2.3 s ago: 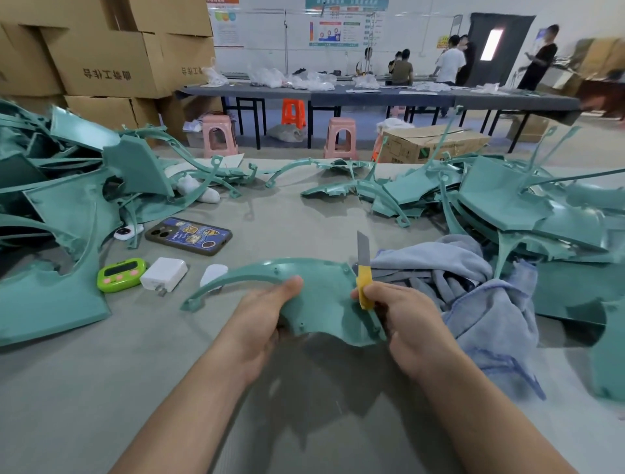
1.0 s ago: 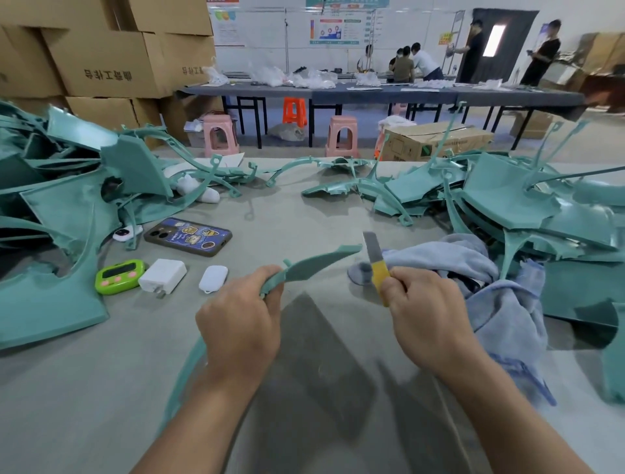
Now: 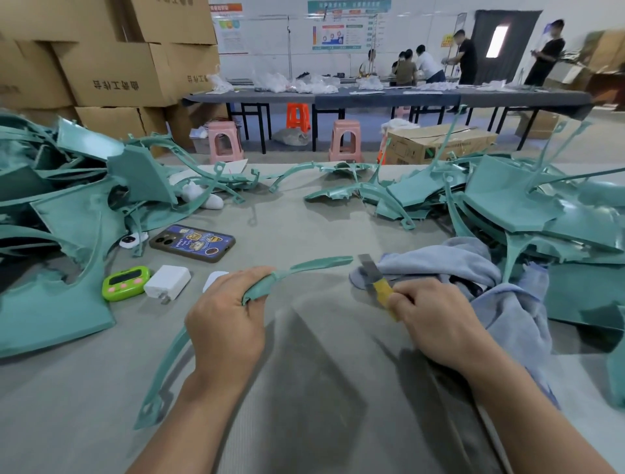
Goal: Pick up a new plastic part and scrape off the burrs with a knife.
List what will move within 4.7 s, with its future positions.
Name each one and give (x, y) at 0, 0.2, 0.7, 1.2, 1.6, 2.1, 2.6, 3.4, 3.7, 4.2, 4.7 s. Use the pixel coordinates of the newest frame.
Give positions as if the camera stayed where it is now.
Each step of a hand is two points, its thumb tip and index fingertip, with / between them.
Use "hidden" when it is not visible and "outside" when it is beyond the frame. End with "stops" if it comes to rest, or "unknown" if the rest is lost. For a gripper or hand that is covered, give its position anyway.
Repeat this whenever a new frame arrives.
teal plastic part with curved arm: (273, 280) (274, 284) (276, 280) (297, 279) (302, 278) (304, 278) (302, 281) (347, 297) (332, 311) (325, 320) (329, 326)
yellow-handled knife: (380, 285) (359, 270) (393, 278) (314, 285) (319, 287) (344, 268) (327, 282) (387, 262) (380, 270) (347, 275) (358, 282)
left hand: (259, 287)/(266, 267) (262, 290)/(271, 270) (258, 290)/(266, 269) (277, 280)/(274, 271) (279, 282)/(280, 279) (280, 282)/(280, 279) (281, 284)/(283, 276) (335, 291)/(318, 324) (280, 284)/(270, 287) (302, 293)/(304, 282) (301, 297)/(305, 285)
right hand: (386, 293)/(410, 316) (368, 286)/(388, 308) (398, 284)/(416, 316) (328, 303)/(340, 332) (337, 294)/(348, 324) (357, 287)/(361, 314) (340, 296)/(349, 323) (381, 279)/(370, 287) (374, 286)/(363, 297) (363, 290)/(367, 318) (371, 291)/(380, 319)

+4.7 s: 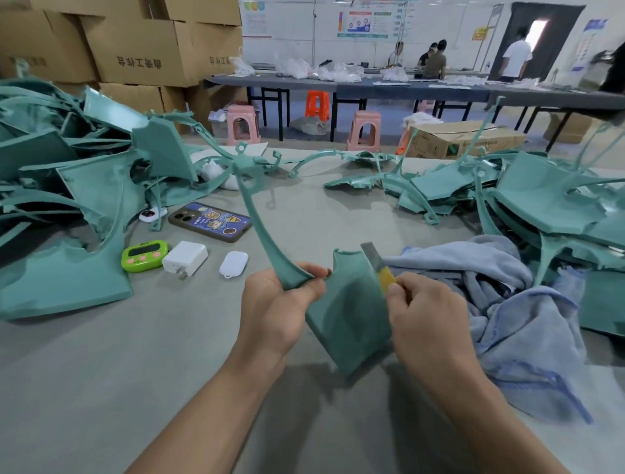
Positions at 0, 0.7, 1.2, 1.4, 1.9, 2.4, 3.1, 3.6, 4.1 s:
teal plastic part with curved arm: (350, 313) (345, 316) (343, 318) (346, 318) (347, 314) (356, 269) (322, 290) (320, 294) (314, 295)
yellow-handled knife: (382, 271) (352, 281) (353, 281) (366, 274) (370, 278) (405, 263) (379, 278) (381, 283) (425, 269)
left hand: (322, 282)/(328, 269) (315, 277)/(320, 275) (312, 278)/(317, 278) (311, 277)/(317, 279) (318, 279)/(320, 274) (324, 276)/(341, 282) (308, 289)/(314, 287) (303, 295)/(309, 291) (299, 295)/(302, 287)
right hand: (395, 281)/(403, 311) (369, 293)/(388, 319) (373, 293)/(391, 318) (380, 286)/(397, 313) (374, 297)/(364, 303) (392, 285)/(379, 286) (405, 286)/(411, 308) (408, 287)/(412, 307) (444, 276)/(439, 304)

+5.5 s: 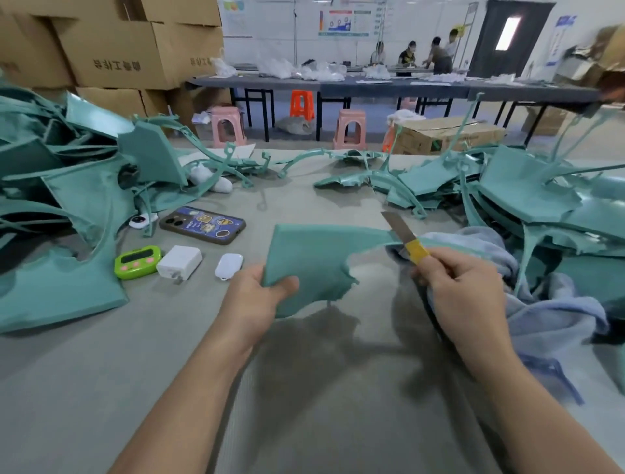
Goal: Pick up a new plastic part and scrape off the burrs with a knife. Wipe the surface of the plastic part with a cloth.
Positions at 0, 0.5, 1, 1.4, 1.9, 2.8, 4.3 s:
teal plastic part with curved arm: (311, 262) (325, 269) (329, 265) (328, 264) (272, 247) (312, 277) (353, 285)
yellow-handled knife: (410, 242) (347, 261) (405, 256) (378, 252) (457, 242) (359, 341) (359, 341)
light blue cloth: (522, 308) (522, 308) (522, 308) (522, 308) (522, 308) (476, 252) (515, 312)
left hand: (295, 280)/(299, 269) (286, 290)/(307, 266) (286, 288)/(309, 266) (284, 287)/(312, 255) (259, 274)/(251, 277) (284, 267)/(299, 271) (313, 258)/(311, 296)
right hand: (425, 257)/(412, 270) (368, 277)/(363, 299) (419, 265)/(420, 294) (391, 262)/(398, 296) (472, 262)/(475, 288) (487, 233)/(490, 253) (440, 257)/(425, 252)

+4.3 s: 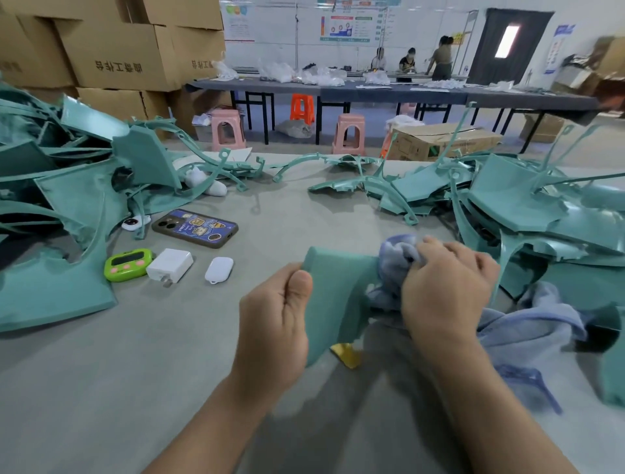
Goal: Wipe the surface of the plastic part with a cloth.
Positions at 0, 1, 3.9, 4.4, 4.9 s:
teal plastic part with curved arm: (338, 293) (322, 287) (281, 328) (312, 263) (387, 294)
light blue cloth: (493, 323) (470, 314) (477, 322) (471, 336) (377, 388)
left hand: (298, 266)/(296, 303) (313, 278)/(315, 256) (279, 264)/(294, 273) (326, 250)/(335, 261) (345, 277)/(361, 255)
right hand: (427, 266)/(414, 261) (363, 265)/(356, 259) (345, 313)/(338, 318) (304, 314)/(303, 292) (405, 267)/(393, 271)

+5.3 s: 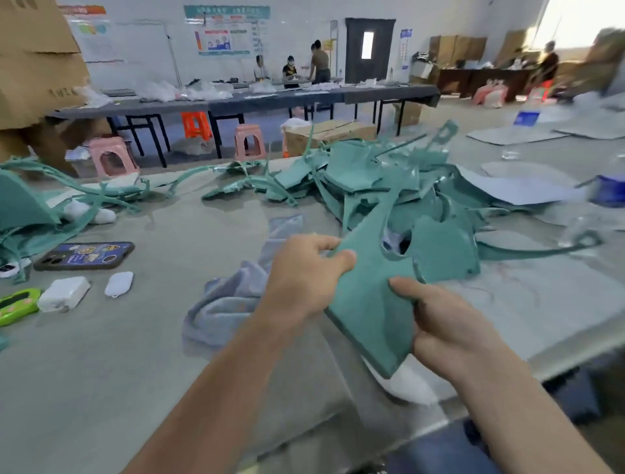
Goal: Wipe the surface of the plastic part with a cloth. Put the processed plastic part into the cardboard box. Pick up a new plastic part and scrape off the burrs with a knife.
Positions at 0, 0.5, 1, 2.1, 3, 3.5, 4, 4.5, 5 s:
teal plastic part with curved arm: (373, 293) outside outside hidden hidden hidden hidden hidden hidden
yellow-handled knife: (194, 272) (194, 272) (194, 272) (194, 272) (194, 272) (194, 272) (194, 272) (194, 272) (212, 277)
light blue cloth: (234, 298) (234, 298) (234, 298) (234, 298) (234, 298) (234, 298) (255, 295) (320, 262) (328, 246)
teal plastic part with curved arm: hidden hidden hidden hidden (376, 207) (220, 211) (177, 173) (193, 218) (210, 235)
left hand: (356, 254)/(360, 254) outside outside (577, 341)/(596, 349) (269, 256)/(262, 237) (237, 221)/(251, 222) (170, 225)/(183, 216) (156, 262)/(158, 248) (169, 271)/(170, 258)
right hand: (382, 284)/(362, 272) outside outside (591, 361)/(598, 365) (344, 230)/(356, 199) (251, 234)/(239, 187) (243, 287)/(240, 247) (309, 209)/(297, 187) (245, 294)/(258, 296)

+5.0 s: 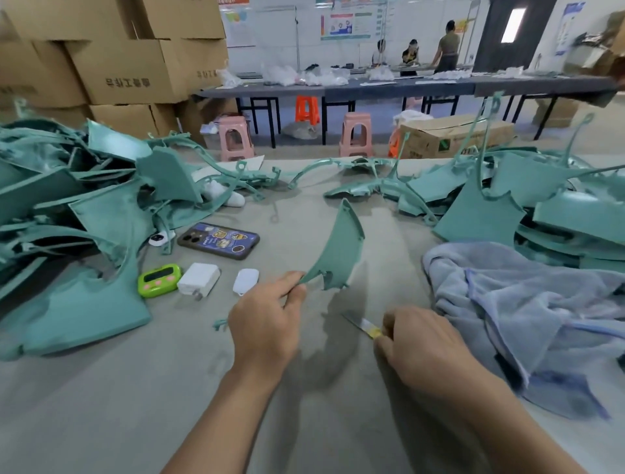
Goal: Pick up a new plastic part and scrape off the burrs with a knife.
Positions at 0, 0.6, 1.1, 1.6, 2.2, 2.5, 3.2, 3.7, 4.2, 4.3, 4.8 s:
yellow-handled knife: (369, 328) (390, 297) (395, 262) (429, 265) (363, 310) (394, 284) (386, 283) (390, 281) (400, 275) (367, 291) (374, 280)
teal plastic part with curved arm: (341, 247) (335, 251) (377, 292) (378, 283) (327, 276) (321, 284) (319, 280) (341, 284) (343, 269) (325, 273) (298, 273)
left hand: (297, 286)/(300, 271) (298, 294)/(301, 278) (322, 300)/(331, 290) (336, 303)/(325, 284) (315, 284)/(322, 280) (305, 284)/(310, 276) (304, 282)/(309, 274) (325, 292)/(332, 282) (340, 298)/(349, 274) (341, 289)/(339, 276) (287, 274)/(289, 263)
right hand: (374, 331)/(389, 338) (393, 313)/(406, 326) (390, 283)/(397, 293) (408, 279)/(398, 274) (371, 332)/(370, 341) (402, 301)/(402, 314) (392, 305)/(389, 309) (382, 304)/(374, 305) (387, 293)/(371, 289) (358, 310)/(343, 311) (382, 293)/(388, 312)

